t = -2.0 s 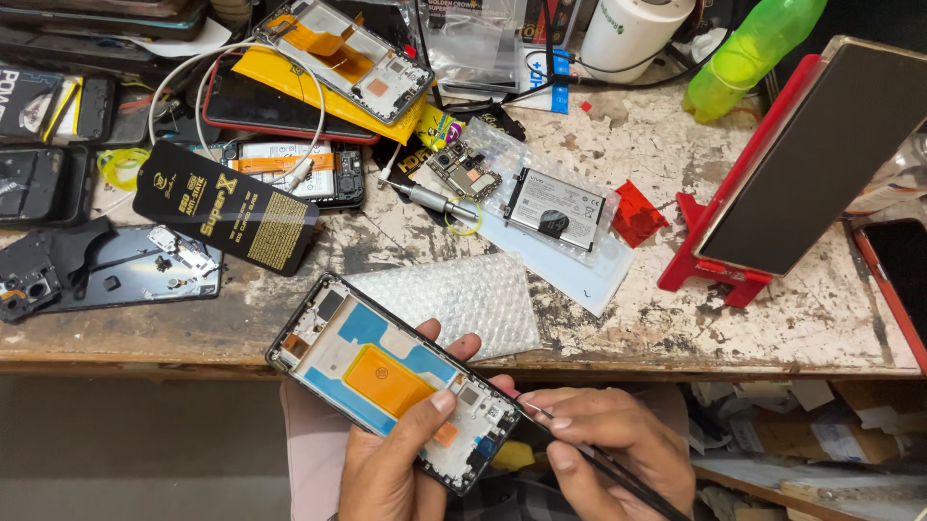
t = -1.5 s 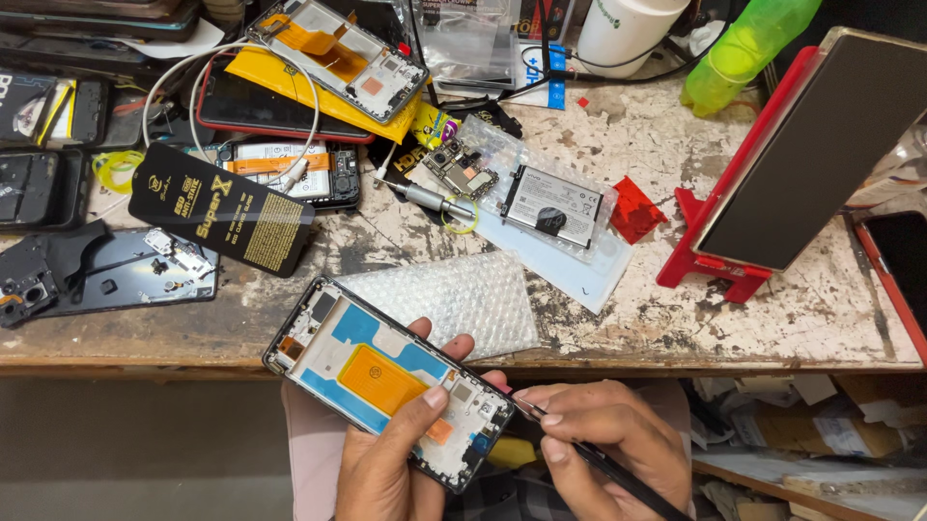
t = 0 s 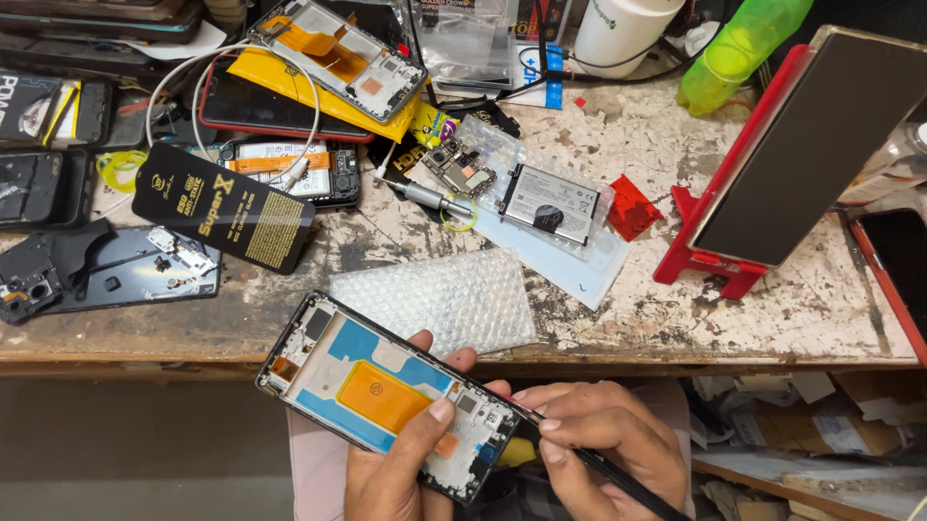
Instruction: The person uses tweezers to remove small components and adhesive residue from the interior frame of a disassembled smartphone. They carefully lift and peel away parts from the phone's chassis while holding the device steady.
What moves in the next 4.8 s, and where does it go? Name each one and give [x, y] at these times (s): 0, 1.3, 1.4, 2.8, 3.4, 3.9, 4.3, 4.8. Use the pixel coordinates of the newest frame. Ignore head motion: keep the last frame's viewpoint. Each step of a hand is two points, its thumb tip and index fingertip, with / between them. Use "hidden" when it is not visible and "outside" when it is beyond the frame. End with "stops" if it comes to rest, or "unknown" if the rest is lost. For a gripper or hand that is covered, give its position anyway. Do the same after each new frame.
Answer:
phone frame with blue adhesive and orange flex cable: [388, 395] [386, 398] [384, 399] [386, 412] stops
black tweezers: [605, 469] [592, 470] [585, 476] [585, 490] stops
left hand: [443, 399]/[419, 339] [437, 408]/[417, 345] [432, 415]/[412, 352] [435, 418]/[416, 353] [439, 416]/[413, 351] [435, 420]/[411, 354] [434, 425]/[412, 362] [433, 432]/[413, 370]
right hand: [544, 435]/[555, 435] [546, 445]/[559, 421] [539, 450]/[551, 431] [530, 455]/[541, 449] [531, 447]/[541, 443] [536, 448]/[547, 447] [545, 449]/[554, 445] [543, 460]/[554, 450]

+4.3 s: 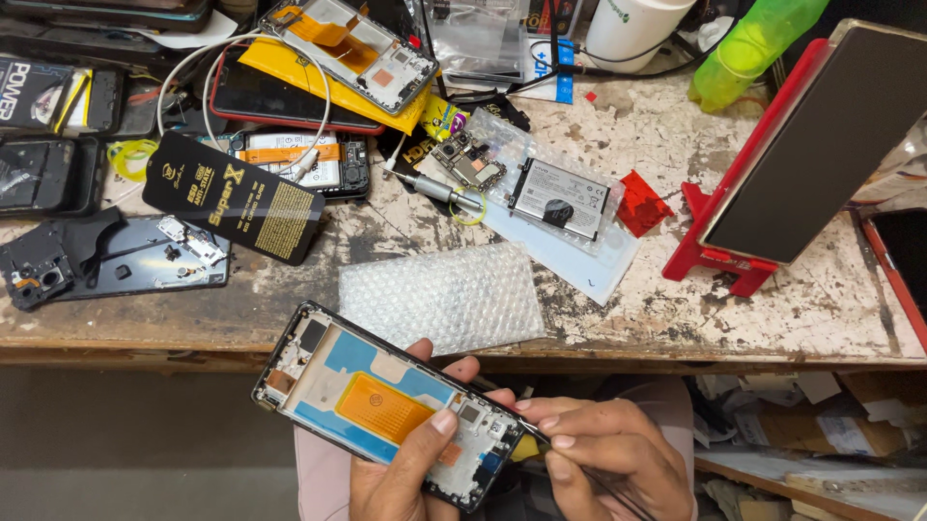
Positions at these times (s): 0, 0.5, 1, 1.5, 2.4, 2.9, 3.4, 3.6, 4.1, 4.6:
phone frame with blue adhesive and orange flex cable: [388, 407] [386, 407] [377, 406] [370, 421] [372, 403] [362, 390] [350, 396] [356, 407] [361, 427] [451, 431]
black tweezers: [594, 480] [597, 484] [591, 457] [563, 459] [580, 437] [608, 369] [572, 436] [581, 439] [610, 427] [661, 394]
left hand: [439, 417]/[418, 355] [439, 424]/[418, 363] [449, 414]/[416, 347] [455, 420]/[418, 351] [444, 410]/[411, 343] [416, 397]/[392, 328] [409, 398]/[371, 327] [424, 413]/[387, 317] [462, 422]/[412, 338] [415, 406]/[457, 362]
right hand: [551, 441]/[560, 437] [549, 452]/[560, 442] [536, 429]/[563, 423] [510, 414]/[542, 419] [524, 395]/[550, 394] [567, 302]/[597, 304] [501, 439]/[529, 396] [528, 452]/[565, 406] [548, 426]/[591, 391] [572, 393]/[595, 364]

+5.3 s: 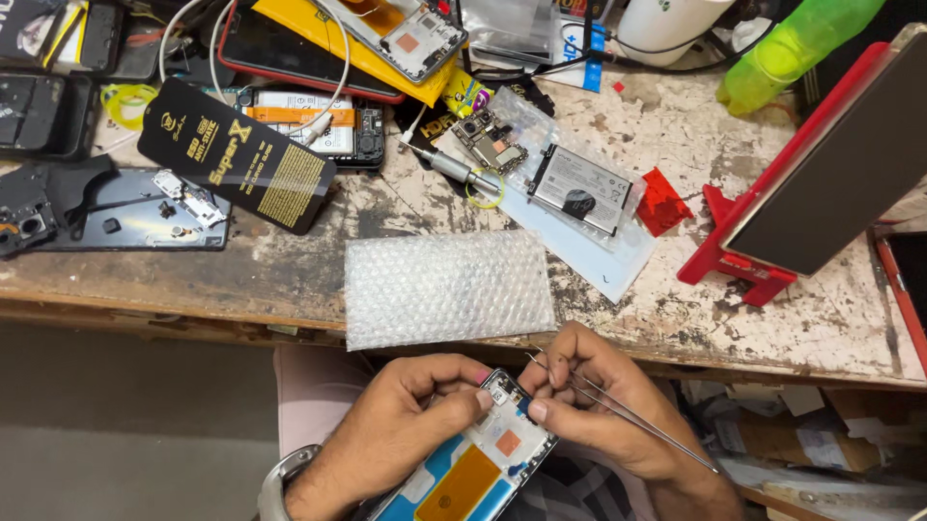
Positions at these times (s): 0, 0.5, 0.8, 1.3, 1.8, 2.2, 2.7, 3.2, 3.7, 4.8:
phone frame with blue adhesive and orange flex cable: [463, 470] [464, 466] [467, 468] [441, 362] [443, 299] [456, 268] [457, 274] [454, 284] stops
black tweezers: [626, 411] [626, 423] [645, 426] [640, 357] [655, 329] [645, 330] [666, 350] [631, 359] [600, 336] [595, 322]
left hand: [483, 399]/[501, 399] [477, 391]/[495, 387] [475, 392]/[494, 391] [461, 283]/[482, 275] [502, 248]/[503, 235] [487, 220]/[499, 207] [490, 213]/[483, 165] [505, 352]/[489, 241] [499, 345]/[484, 245] [508, 342]/[492, 240]
right hand: [541, 405]/[561, 383] [545, 403]/[558, 377] [629, 394]/[573, 375] [575, 321]/[584, 297] [595, 297]/[591, 274] [598, 302]/[590, 277] [607, 319]/[616, 298] [580, 331]/[593, 308] [556, 306]/[572, 296] [553, 289]/[566, 280]

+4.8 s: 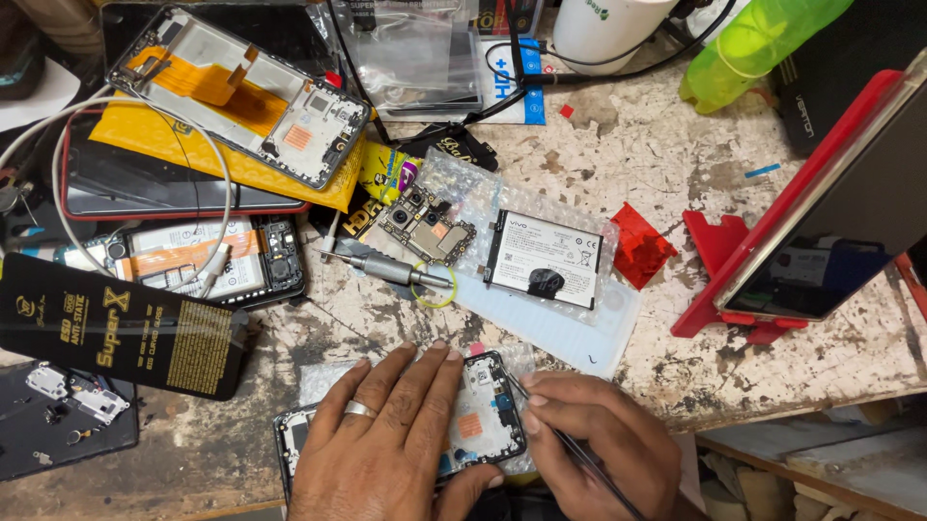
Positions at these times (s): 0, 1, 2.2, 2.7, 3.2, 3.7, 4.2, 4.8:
phone frame with blue adhesive and orange flex cable: [403, 424] [403, 427] [401, 428] [400, 431] [402, 431] [401, 435] [377, 434] [373, 436]
black tweezers: [582, 454] [576, 458] [577, 458] [583, 460] [587, 461] [592, 460] [626, 438] [595, 455]
left hand: [488, 473]/[445, 356] [490, 476]/[447, 357] [489, 475]/[445, 358] [487, 476]/[446, 359] [485, 474]/[445, 360] [490, 478]/[446, 361] [457, 502]/[439, 373] [463, 501]/[440, 372]
right hand: [527, 409]/[539, 403] [526, 411]/[535, 406] [525, 415]/[537, 407] [529, 419]/[540, 406] [527, 418]/[539, 408] [531, 420]/[544, 410] [563, 419]/[567, 402] [534, 427]/[539, 418]

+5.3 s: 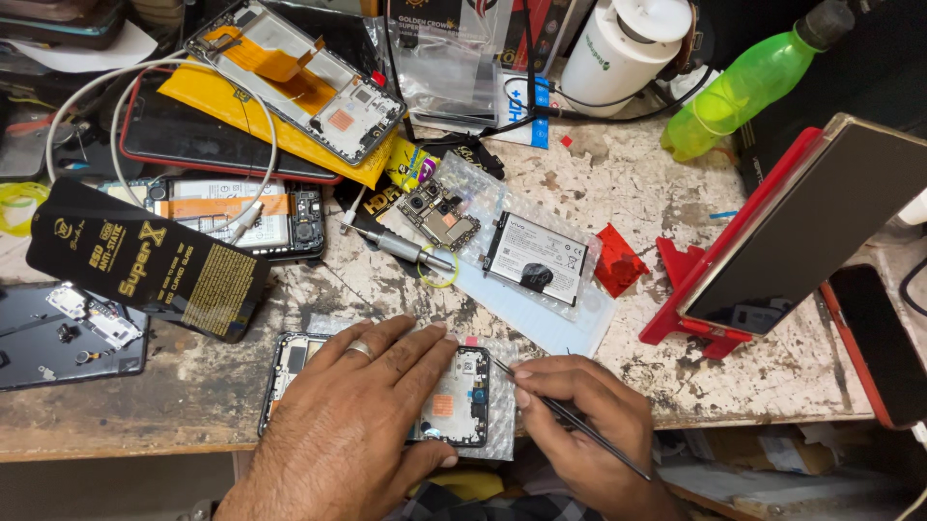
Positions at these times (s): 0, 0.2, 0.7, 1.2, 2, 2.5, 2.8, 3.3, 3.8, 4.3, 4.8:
phone frame with blue adhesive and orange flex cable: [375, 391] [375, 390] [375, 389] [378, 390] [376, 389] [378, 387] [388, 382] stops
black tweezers: [572, 420] [574, 420] [577, 418] [582, 418] [580, 417] [581, 415] [604, 403] [635, 404] [641, 399] [670, 386] [671, 383]
left hand: [448, 460]/[444, 342] [448, 460]/[444, 342] [449, 456]/[445, 340] [452, 458]/[446, 339] [451, 456]/[446, 338] [453, 453]/[446, 339] [478, 466]/[457, 326] [476, 373]/[478, 360] [498, 384]/[494, 373] [512, 372]/[527, 345] [496, 368]/[498, 349]
right hand: [521, 395]/[526, 383] [527, 398]/[529, 385] [527, 397]/[532, 384] [529, 394]/[536, 384] [528, 394]/[533, 384] [530, 394]/[535, 382] [555, 386]/[559, 376] [585, 384]/[586, 373] [598, 385]/[595, 371] [639, 373]/[636, 359] [638, 369]/[636, 353]

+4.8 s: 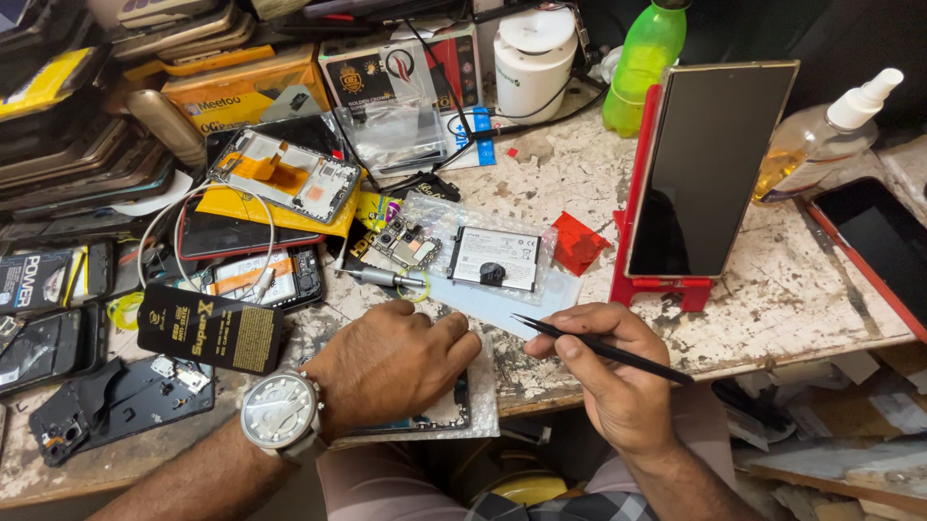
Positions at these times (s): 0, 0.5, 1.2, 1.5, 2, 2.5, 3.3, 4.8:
phone frame with blue adhesive and orange flex cable: [384, 401] [384, 401] [384, 401] [384, 401] [386, 397] [387, 399] [383, 395] [363, 394]
black tweezers: [603, 349] [603, 347] [595, 346] [591, 350] [545, 387] [513, 399] [519, 386] [589, 436]
left hand: [446, 366]/[445, 350] [420, 340]/[403, 320] [362, 297]/[368, 275] [386, 320]/[365, 292] [418, 440]/[382, 347] [413, 440]/[385, 348] [412, 442]/[385, 349] [419, 512]/[379, 513]
right hand: [570, 342]/[565, 328] [571, 341]/[566, 326] [563, 341]/[558, 326] [558, 346]/[554, 328] [498, 381]/[498, 368] [473, 387]/[470, 374] [478, 378]/[477, 368] [545, 425]/[554, 413]

